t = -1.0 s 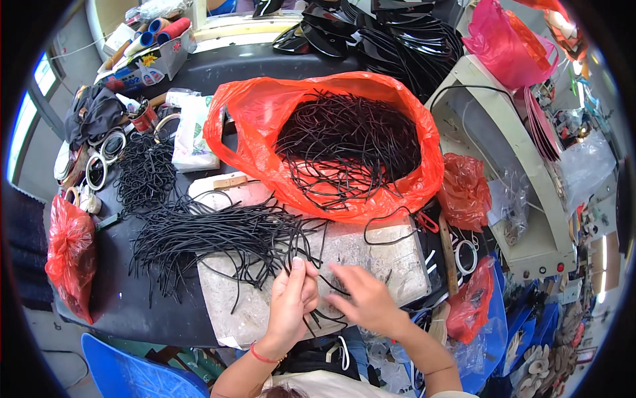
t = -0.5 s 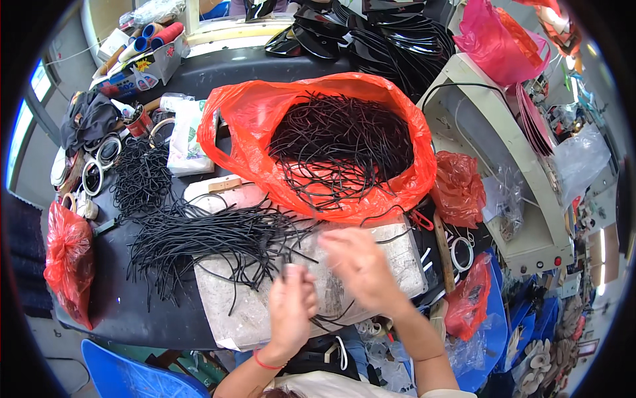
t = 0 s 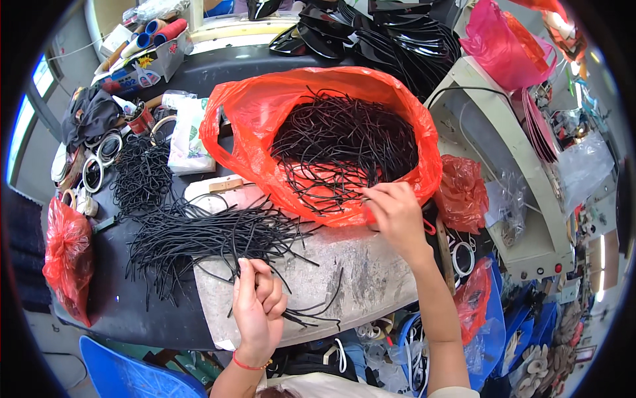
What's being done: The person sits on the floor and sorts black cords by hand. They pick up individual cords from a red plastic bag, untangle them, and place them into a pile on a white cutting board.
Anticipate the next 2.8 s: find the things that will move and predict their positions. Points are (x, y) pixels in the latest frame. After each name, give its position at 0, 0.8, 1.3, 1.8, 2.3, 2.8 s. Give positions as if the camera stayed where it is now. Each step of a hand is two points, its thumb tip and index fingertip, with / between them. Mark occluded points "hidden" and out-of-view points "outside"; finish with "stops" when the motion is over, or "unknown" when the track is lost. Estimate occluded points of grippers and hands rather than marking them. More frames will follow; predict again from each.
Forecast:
bunch of black cords: (256, 289) (284, 283) (275, 287) (270, 290) (322, 285) (260, 295)
single black cord: (372, 225) (321, 250) hidden hidden hidden hidden
left hand: (241, 260)/(265, 270) (291, 262)/(312, 265) (267, 264)/(294, 263) (268, 265)/(292, 274) (334, 271)/(352, 268) (253, 276)/(273, 273)
right hand: (369, 205)/(366, 193) (349, 268)/(343, 238) (329, 302)/(322, 293) (386, 171)/(388, 168) (348, 297)/(353, 287) (363, 173)/(375, 177)

